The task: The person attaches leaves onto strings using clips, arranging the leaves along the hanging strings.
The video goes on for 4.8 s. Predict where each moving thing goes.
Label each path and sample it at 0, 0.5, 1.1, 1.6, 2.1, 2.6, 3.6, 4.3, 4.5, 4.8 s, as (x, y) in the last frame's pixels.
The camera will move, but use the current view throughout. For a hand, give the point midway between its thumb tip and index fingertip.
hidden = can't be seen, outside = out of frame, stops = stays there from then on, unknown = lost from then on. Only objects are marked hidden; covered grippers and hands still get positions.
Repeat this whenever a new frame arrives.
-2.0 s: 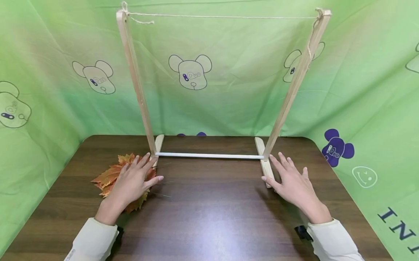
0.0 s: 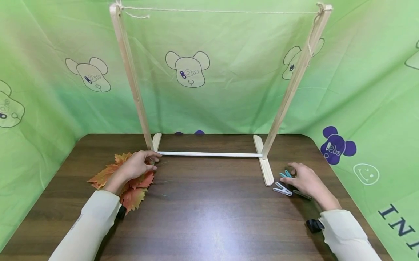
blue clothespin: (286, 175) (286, 175) (286, 174) (286, 172) (287, 168) (286, 165) (285, 158) (280, 154) (279, 151) (276, 145)
left hand: (170, 162) (169, 162) (168, 162) (168, 164) (166, 162) (166, 159) (168, 155) (172, 153) (173, 152) (177, 149)
right hand: (295, 172) (294, 174) (297, 175) (298, 173) (297, 170) (297, 167) (294, 158) (290, 154) (289, 153) (284, 145)

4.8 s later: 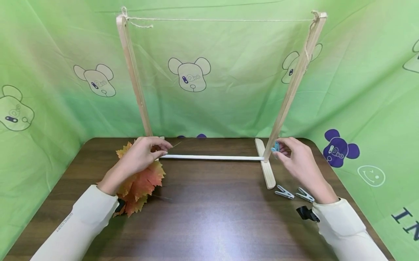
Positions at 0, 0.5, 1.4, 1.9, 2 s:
red-orange maple leaf: (142, 177) (151, 171) (165, 154) (171, 142) (173, 139)
blue clothespin: (276, 148) (265, 138) (252, 115) (243, 106) (242, 104)
left hand: (179, 151) (185, 141) (188, 117) (187, 104) (187, 100)
right hand: (284, 148) (273, 139) (261, 114) (253, 105) (252, 102)

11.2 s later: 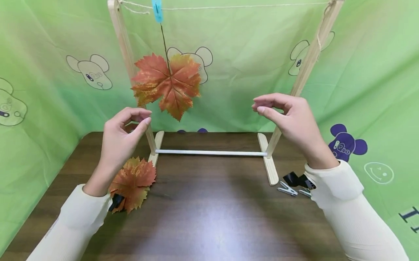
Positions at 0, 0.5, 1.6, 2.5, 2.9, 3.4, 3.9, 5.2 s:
left hand: (162, 115) (165, 141) (170, 176) (172, 189) stops
right hand: (266, 104) (276, 127) (293, 159) (294, 176) (293, 180) (292, 182) stops

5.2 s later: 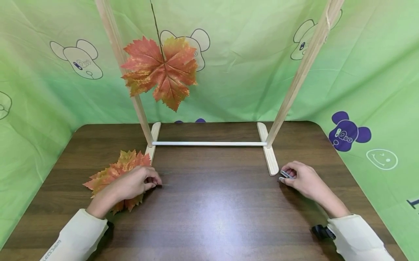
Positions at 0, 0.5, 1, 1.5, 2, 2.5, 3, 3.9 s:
red-orange maple leaf: (123, 178) (123, 179) (125, 178) (136, 179) (153, 177) (166, 170) (180, 158) (198, 141)
pale gray clothespin: (285, 175) (284, 167) (278, 157) (270, 144) (262, 128) (250, 117) (245, 102) (241, 73)
left hand: (169, 185) (171, 180) (173, 171) (183, 157) (195, 145) (201, 132) (208, 118) (221, 95)
right hand: (292, 177) (291, 167) (285, 157) (278, 146) (271, 127) (258, 117) (254, 102) (251, 74)

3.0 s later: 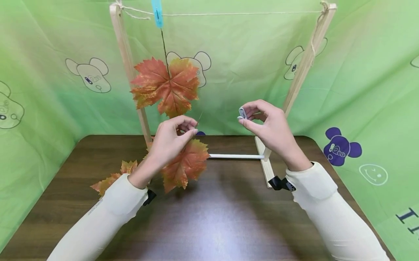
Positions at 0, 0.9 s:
red-orange maple leaf: (183, 162) (201, 147)
pale gray clothespin: (242, 115) (238, 89)
left hand: (208, 129) (220, 108)
right hand: (251, 115) (247, 90)

